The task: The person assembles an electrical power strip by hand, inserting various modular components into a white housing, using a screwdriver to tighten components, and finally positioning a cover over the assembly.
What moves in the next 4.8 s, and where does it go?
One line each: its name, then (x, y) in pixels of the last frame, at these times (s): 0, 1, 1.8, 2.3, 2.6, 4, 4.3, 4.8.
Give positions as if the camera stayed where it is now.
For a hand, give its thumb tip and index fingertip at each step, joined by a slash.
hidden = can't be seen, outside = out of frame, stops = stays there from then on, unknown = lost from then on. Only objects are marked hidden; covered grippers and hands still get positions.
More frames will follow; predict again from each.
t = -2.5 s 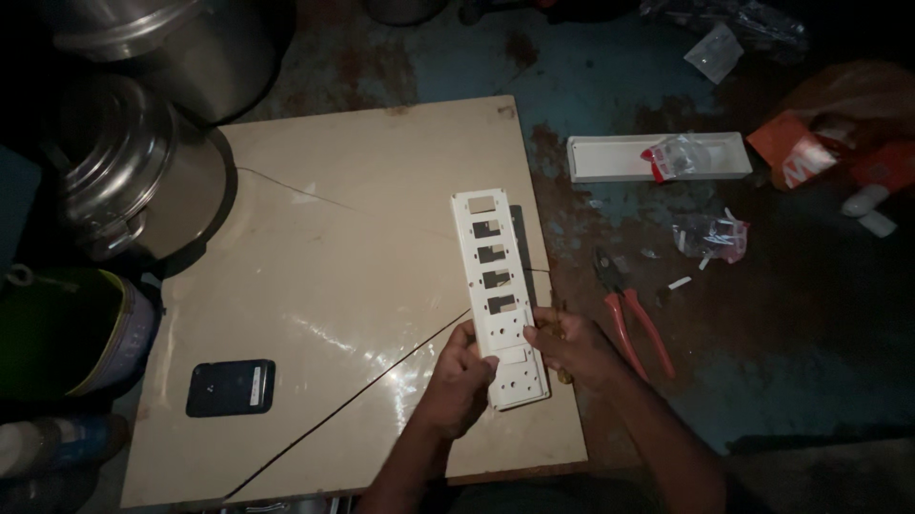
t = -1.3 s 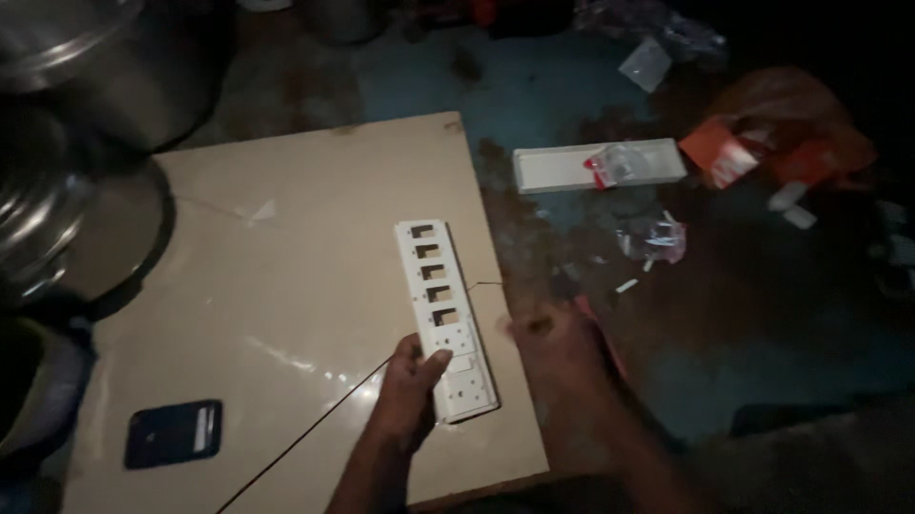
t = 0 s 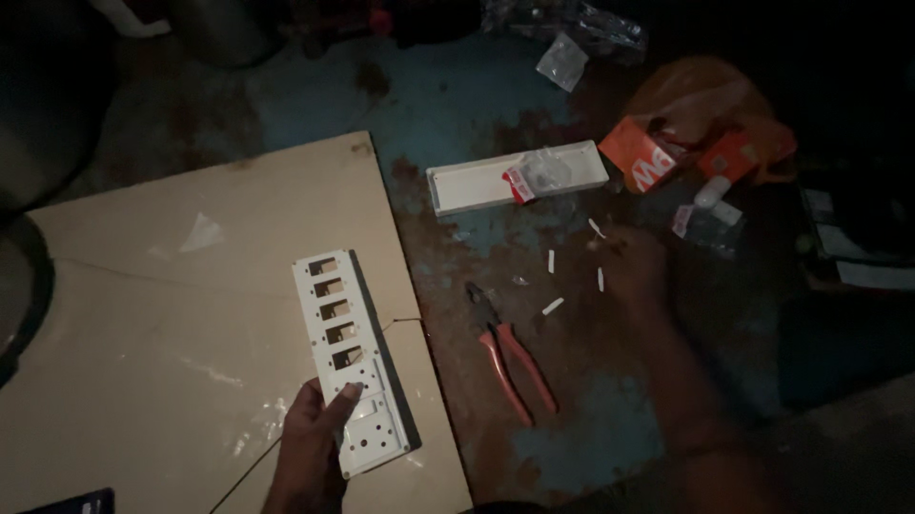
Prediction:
white switchboard plate with sockets: (349, 363) (352, 356) (350, 354) (348, 356) (352, 352) (321, 336) stops
yellow-handled screwdriver: (606, 243) hidden (610, 233) (600, 230) (598, 229) (426, 383) (416, 380) (398, 375)
left hand: (353, 388)/(350, 381) (358, 386)/(353, 372) (353, 387)/(349, 374) (352, 387)/(350, 375) (357, 389)/(355, 372) (330, 373)/(323, 355) stops
right hand: (595, 248)/(602, 240) (588, 262)/(595, 254) (596, 235)/(600, 230) (592, 242)/(600, 242) (589, 244)/(591, 238) (402, 388)/(408, 375) (391, 397)/(391, 386) (391, 401)/(397, 372)

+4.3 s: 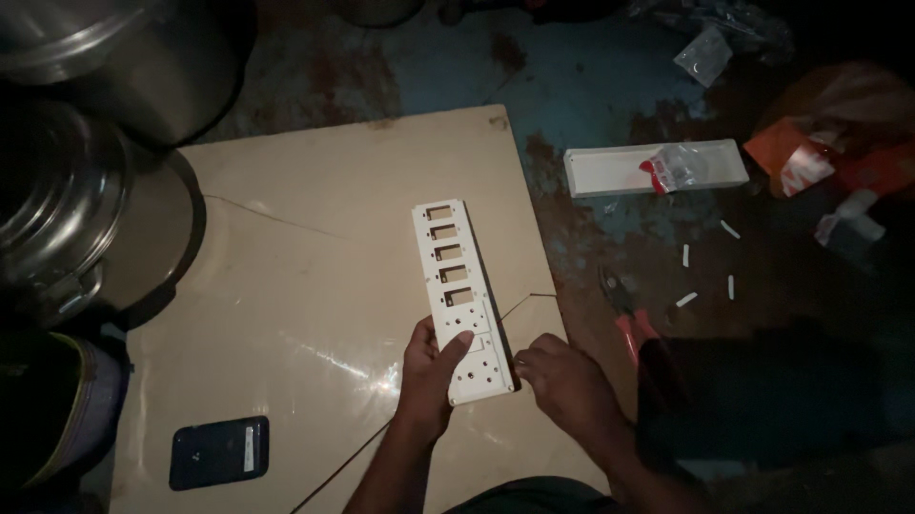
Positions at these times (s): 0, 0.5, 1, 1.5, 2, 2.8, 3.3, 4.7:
white switchboard plate with sockets: (460, 301) (460, 300) (463, 298) (461, 300) (461, 299) (468, 300) (471, 299) (480, 296)
yellow-handled screwdriver: (541, 359) (525, 351) (508, 343) (506, 343) (537, 348) (533, 327) (528, 326) (537, 330)
left hand: (465, 334)/(457, 318) (462, 334)/(457, 316) (466, 333)/(457, 315) (465, 333)/(457, 317) (463, 333)/(456, 315) (474, 345)/(461, 319) (477, 350)/(464, 316) (489, 356)/(468, 307)
right hand: (520, 371)/(517, 361) (521, 375)/(525, 348) (515, 359)/(520, 352) (504, 356)/(521, 357) (516, 354)/(524, 350) (502, 328)/(504, 322) (504, 327)/(506, 323) (499, 327)/(501, 331)

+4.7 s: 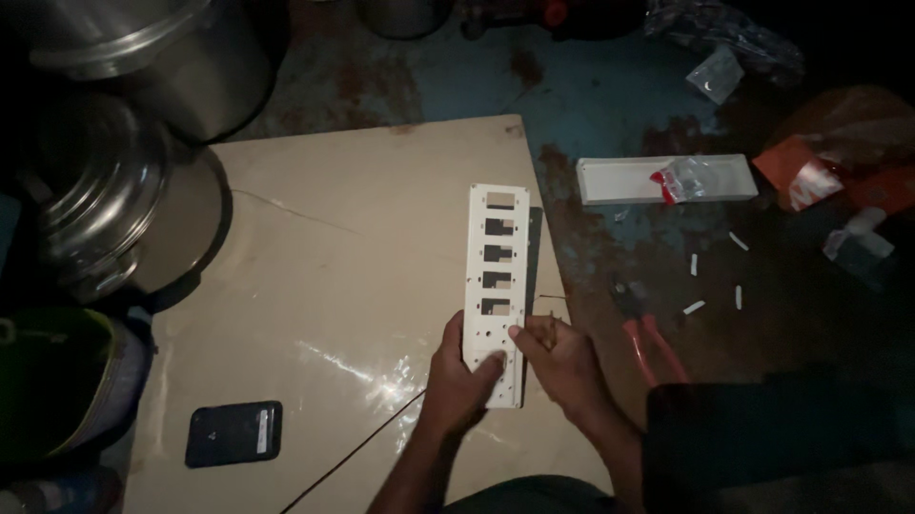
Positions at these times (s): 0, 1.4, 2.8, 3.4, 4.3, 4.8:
white switchboard plate with sockets: (496, 298) (497, 284) (497, 286) (493, 288) (535, 324) (541, 335)
yellow-handled screwdriver: (550, 334) (531, 373) (550, 385) (544, 361) (534, 320) (540, 329)
left hand: (503, 356)/(484, 308) (510, 379)/(482, 319) (459, 355)/(468, 306) (459, 354)/(469, 308) (467, 360)/(502, 326) (472, 354)/(509, 333)
right hand: (513, 329)/(515, 334) (501, 311)/(496, 320) (533, 391)/(536, 385) (541, 413)/(549, 414) (513, 335)/(518, 325) (517, 342)/(523, 333)

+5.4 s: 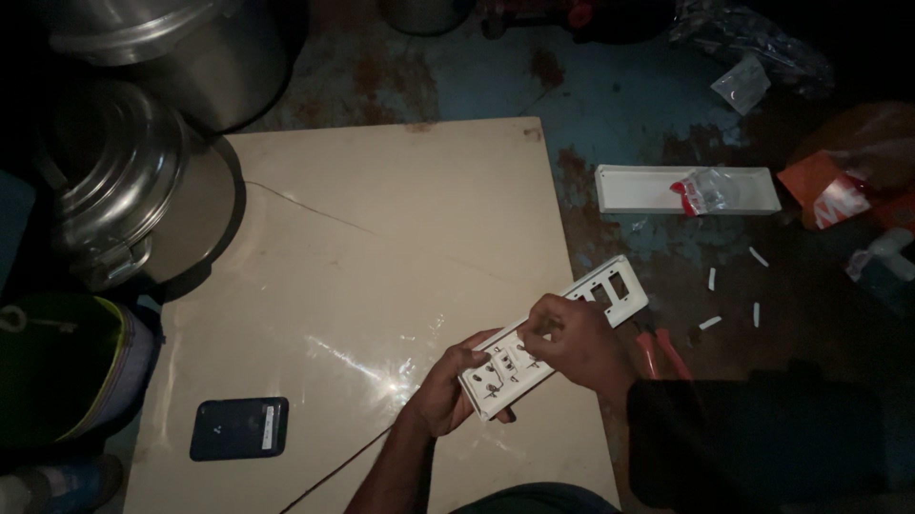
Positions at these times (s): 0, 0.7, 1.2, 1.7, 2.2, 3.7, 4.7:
yellow-handled screwdriver: (550, 330) (544, 321) (559, 313) (574, 305) hidden hidden (571, 304)
right hand: (522, 335)/(533, 329) (520, 329)/(527, 319) (537, 328)/(528, 319) (548, 354)/(519, 323) (551, 345)/(531, 324) (546, 350)/(521, 319) (537, 362)/(510, 327)

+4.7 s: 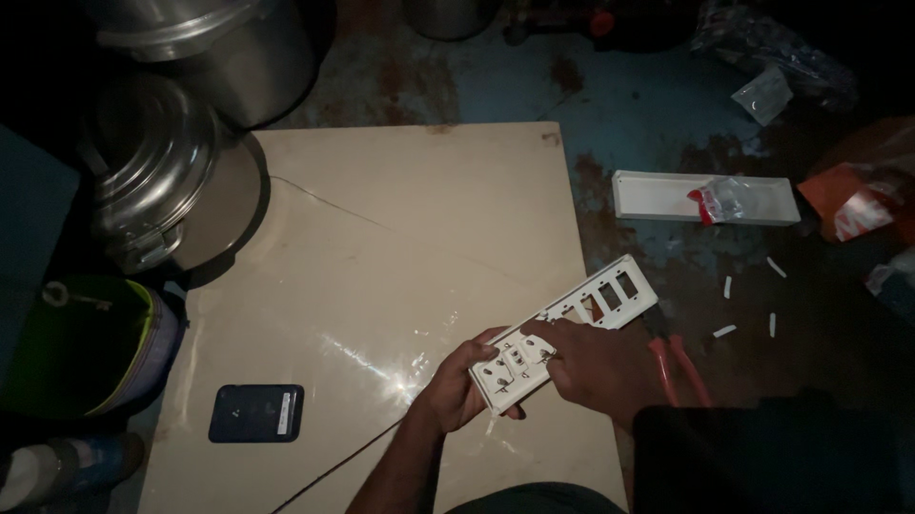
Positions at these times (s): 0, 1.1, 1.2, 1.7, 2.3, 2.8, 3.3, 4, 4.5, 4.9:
white switchboard plate with sockets: (562, 336) (563, 336) (561, 333) (559, 332) (560, 330) (558, 328) (547, 291) (495, 319) (494, 316) (482, 311)
yellow-handled screwdriver: (589, 307) (590, 309) (590, 308) (587, 303) (588, 302) (570, 312) (583, 388) (572, 386) (575, 368) (577, 354)
left hand: (490, 346)/(525, 332) (491, 344)/(526, 333) (492, 346)/(526, 333) (490, 345)/(525, 329) (489, 346)/(521, 328) (485, 347)/(517, 327) (522, 402)/(512, 318) (508, 330)/(520, 330) (512, 330)/(526, 331) (501, 325)/(508, 322)
right hand: (554, 363)/(527, 328) (561, 359)/(538, 329) (570, 347)/(552, 322) (554, 355)/(530, 322) (559, 355)/(532, 326) (545, 354)/(521, 327) (540, 325)/(533, 324) (520, 337)/(503, 339) (515, 323)/(506, 324) (557, 326)/(553, 294)

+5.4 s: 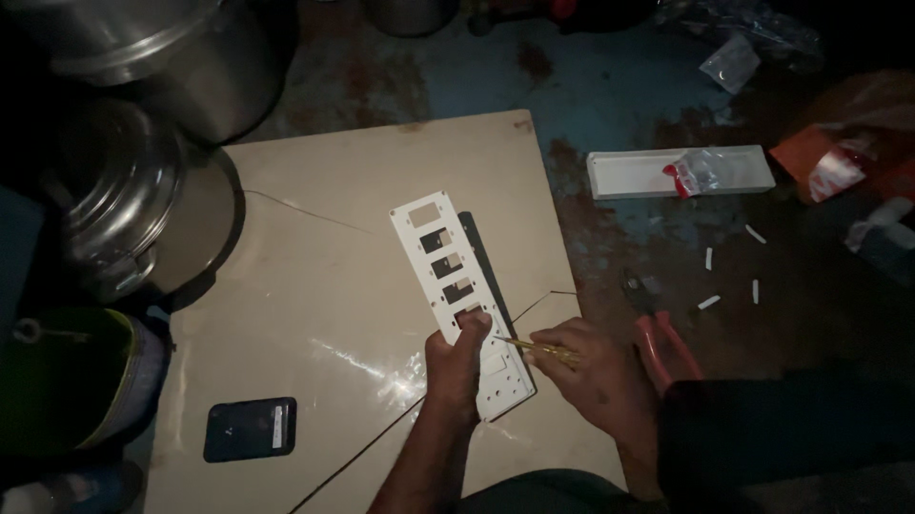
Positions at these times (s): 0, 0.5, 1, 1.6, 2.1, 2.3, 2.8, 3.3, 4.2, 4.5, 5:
white switchboard plate with sockets: (462, 306) (464, 306) (465, 306) (468, 306) (471, 307) (472, 309) (474, 310) (474, 310) (477, 315) stops
yellow-handled screwdriver: (545, 348) (547, 347) (534, 340) (513, 319) (518, 325) stops
right hand: (529, 356)/(536, 337) (535, 357)/(537, 340) (528, 348)/(525, 337) (513, 329)/(533, 325) (515, 335)/(527, 319) (518, 339)/(532, 323) (518, 335)/(536, 324) (528, 334)/(530, 315) (525, 335)/(533, 320) (522, 337)/(531, 317) (529, 337)/(539, 321)

